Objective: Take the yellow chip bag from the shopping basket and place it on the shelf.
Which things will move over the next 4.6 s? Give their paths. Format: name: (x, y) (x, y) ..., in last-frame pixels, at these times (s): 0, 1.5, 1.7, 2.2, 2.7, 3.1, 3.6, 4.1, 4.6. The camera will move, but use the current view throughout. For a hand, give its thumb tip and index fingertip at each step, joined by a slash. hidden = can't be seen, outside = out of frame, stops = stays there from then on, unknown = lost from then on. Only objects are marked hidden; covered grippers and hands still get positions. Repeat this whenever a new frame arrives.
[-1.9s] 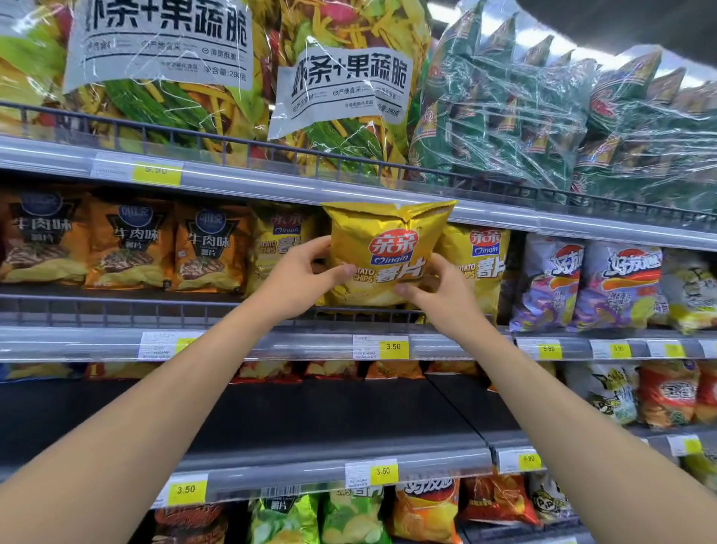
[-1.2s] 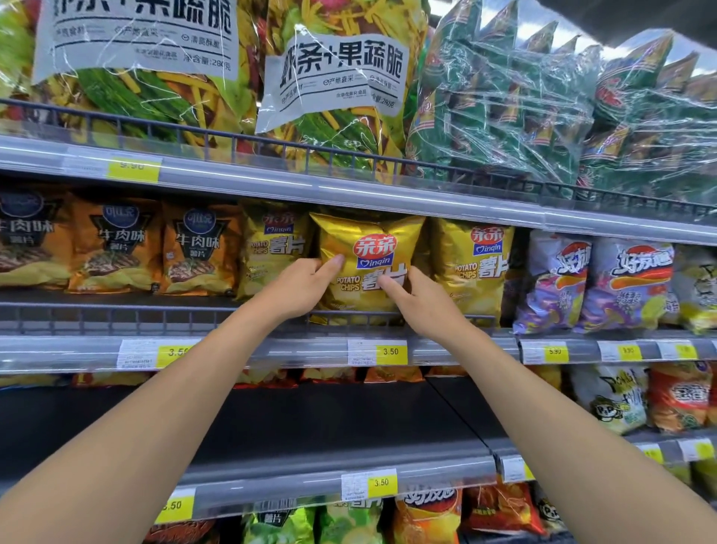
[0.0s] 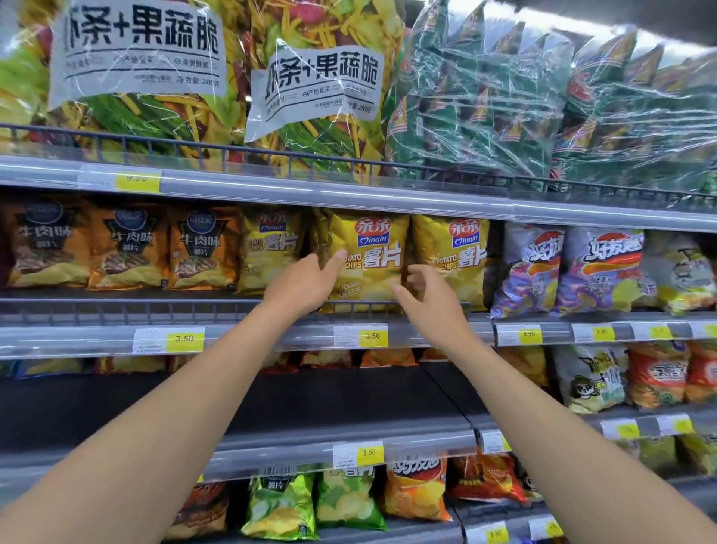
left hand: (344, 249)/(317, 264) outside outside outside outside outside outside outside outside
right hand: (393, 282)/(409, 265) outside outside outside outside outside outside outside outside

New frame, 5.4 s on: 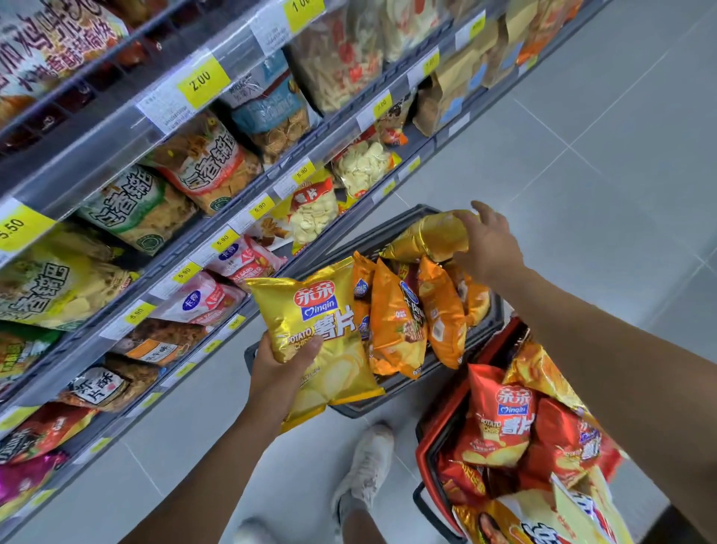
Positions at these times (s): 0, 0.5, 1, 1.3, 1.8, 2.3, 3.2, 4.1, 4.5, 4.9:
yellow Qinqin potato chip bag: (318, 342) (292, 334) (201, 364) outside hidden hidden hidden hidden hidden hidden
yellow Qinqin potato chip bag: (431, 238) (433, 236) (413, 204) (281, 197) hidden hidden hidden hidden hidden hidden
left hand: (322, 336)/(300, 322) (292, 329)/(273, 319) (159, 369)/(146, 348) unknown
right hand: (459, 256)/(456, 213) (460, 233)/(450, 212) (451, 204)/(465, 184) unknown

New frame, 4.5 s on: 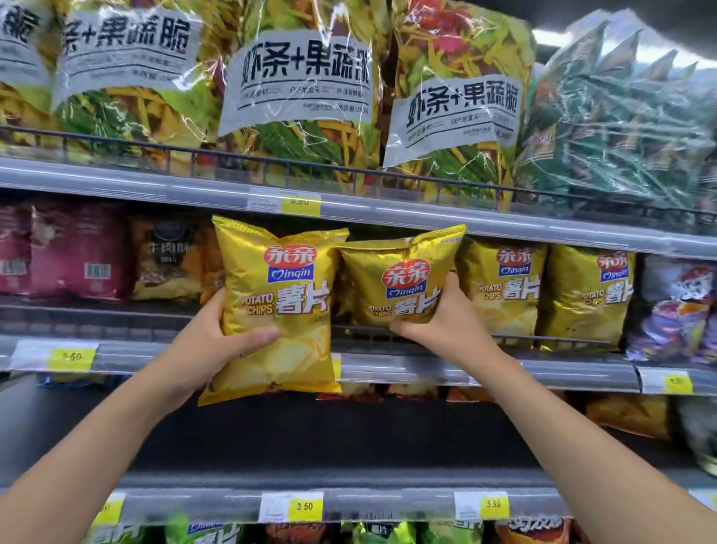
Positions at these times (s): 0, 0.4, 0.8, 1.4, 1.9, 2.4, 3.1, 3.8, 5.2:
yellow Qinqin potato chip bag: (277, 311) (272, 309) (272, 307) (271, 308) (274, 309) (276, 309) (354, 298) (404, 267) (400, 283)
yellow Qinqin potato chip bag: (398, 280) (389, 282) (375, 278) (369, 283) (374, 280) (381, 280) (426, 264) hidden hidden
left hand: (288, 332)/(268, 288) (268, 310)/(261, 286) (265, 307)/(263, 286) (264, 306)/(261, 290) (267, 311)/(265, 288) (271, 312)/(263, 288) (346, 325)/(336, 273) (368, 289)/(362, 243) (381, 269)/(379, 269)
right hand: (386, 323)/(421, 279) (376, 301)/(403, 289) (368, 270)/(391, 271) (366, 264)/(374, 282) (373, 259)/(389, 280) (381, 263)/(403, 270) (370, 300)/(373, 287) (409, 298)/(417, 269) (424, 256)/(427, 278)

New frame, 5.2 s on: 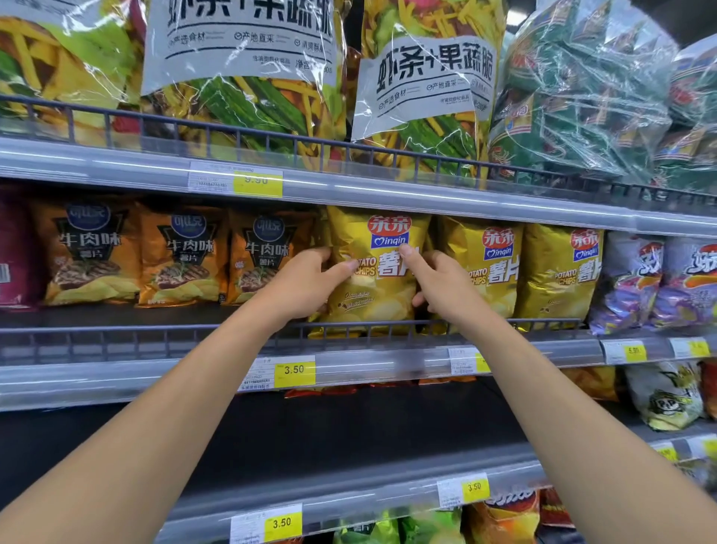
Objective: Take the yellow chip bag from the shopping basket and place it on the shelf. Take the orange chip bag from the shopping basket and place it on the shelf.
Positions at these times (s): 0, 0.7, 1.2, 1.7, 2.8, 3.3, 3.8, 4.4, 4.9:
left hand: (356, 257)/(353, 256) (364, 262)/(347, 259) (450, 402)/(413, 339) outside outside outside outside outside outside
right hand: (403, 241)/(405, 264) (417, 263)/(414, 268) (520, 403)/(521, 349) outside outside outside outside outside outside

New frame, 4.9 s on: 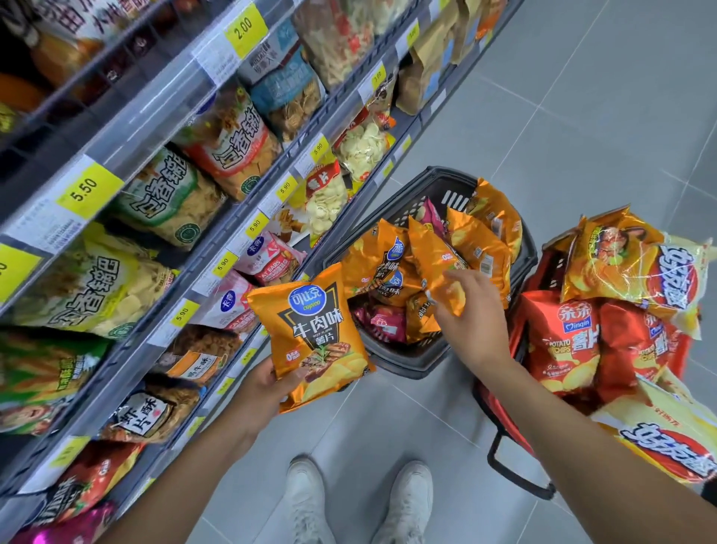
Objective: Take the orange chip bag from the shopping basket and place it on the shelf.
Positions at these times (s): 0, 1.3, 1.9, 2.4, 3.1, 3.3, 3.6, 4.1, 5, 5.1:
orange beef-flavor chip bag: (313, 337) (337, 337) (342, 344) (397, 309) hidden hidden hidden hidden hidden hidden
orange beef-flavor chip bag: (439, 267) (390, 332) (408, 345) (706, 306) hidden hidden hidden hidden hidden hidden
left hand: (311, 369)/(308, 355) (350, 372)/(331, 325) (341, 390)/(337, 326) (340, 443)/(361, 262) unknown
right hand: (436, 304)/(447, 273) (372, 389)/(388, 334) (414, 363)/(451, 322) outside unknown

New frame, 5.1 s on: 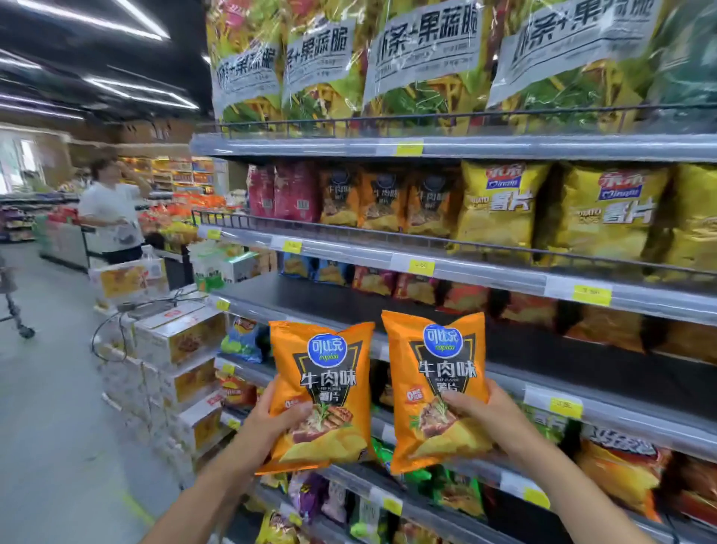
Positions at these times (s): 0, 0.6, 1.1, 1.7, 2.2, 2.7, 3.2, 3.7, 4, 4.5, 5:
orange beef-flavor chip bag: (322, 394) (304, 281) (299, 224) (297, 221) (294, 221) (303, 225) (302, 224) (313, 204) (328, 192) (355, 195) (363, 195)
orange beef-flavor chip bag: (438, 388) (394, 275) (380, 228) (391, 195) (399, 199) (417, 201) (415, 200) (367, 184) stops
left hand: (319, 403)/(303, 370) (298, 286)/(293, 270) (290, 226)/(302, 218) (283, 222)/(300, 212) (278, 224)/(300, 213) (293, 229)/(300, 217) (292, 227)/(300, 215) (300, 204)/(314, 204) (312, 182)/(322, 198) (336, 200)/(336, 194) (341, 206)/(345, 204)
right hand: (437, 401)/(448, 378) (401, 279)/(409, 274) (388, 222)/(396, 230) (395, 185)/(408, 192) (401, 202)/(426, 196) (421, 211)/(428, 210) (411, 207)/(436, 203) (329, 191)/(338, 205) (339, 198)/(348, 213) (361, 203)/(376, 205) (377, 206)/(380, 208)

